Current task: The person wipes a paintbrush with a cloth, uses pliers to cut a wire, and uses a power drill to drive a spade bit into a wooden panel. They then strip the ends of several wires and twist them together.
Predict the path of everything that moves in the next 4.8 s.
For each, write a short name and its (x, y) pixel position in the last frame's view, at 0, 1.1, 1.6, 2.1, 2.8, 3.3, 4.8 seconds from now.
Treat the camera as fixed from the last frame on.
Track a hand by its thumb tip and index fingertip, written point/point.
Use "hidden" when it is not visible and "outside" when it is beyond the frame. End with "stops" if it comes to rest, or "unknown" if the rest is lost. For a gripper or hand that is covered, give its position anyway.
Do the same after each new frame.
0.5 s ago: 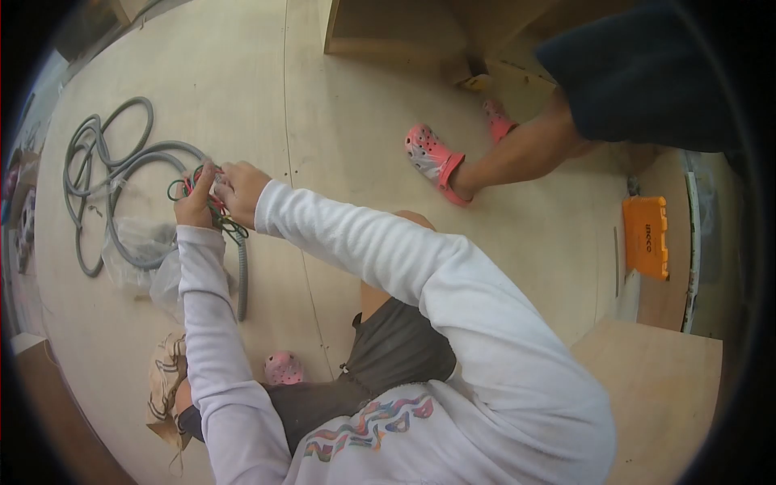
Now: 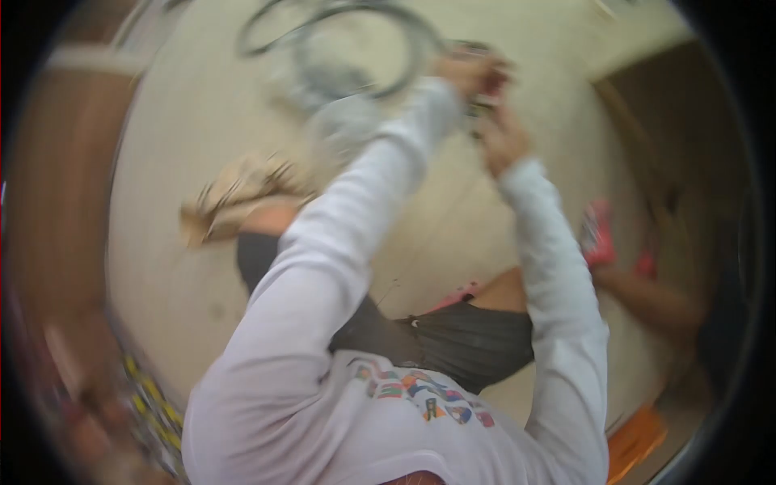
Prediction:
bundle of red, green and yellow wires: (481, 82) (527, 74) hidden hidden hidden hidden hidden
left hand: (484, 51)/(494, 60) (521, 101)/(484, 73) (465, 75)/(462, 67) (425, 57)/(409, 72) unknown
right hand: (480, 112)/(482, 93) (489, 103)/(499, 82) (431, 99)/(438, 73) (397, 134)/(408, 114) unknown

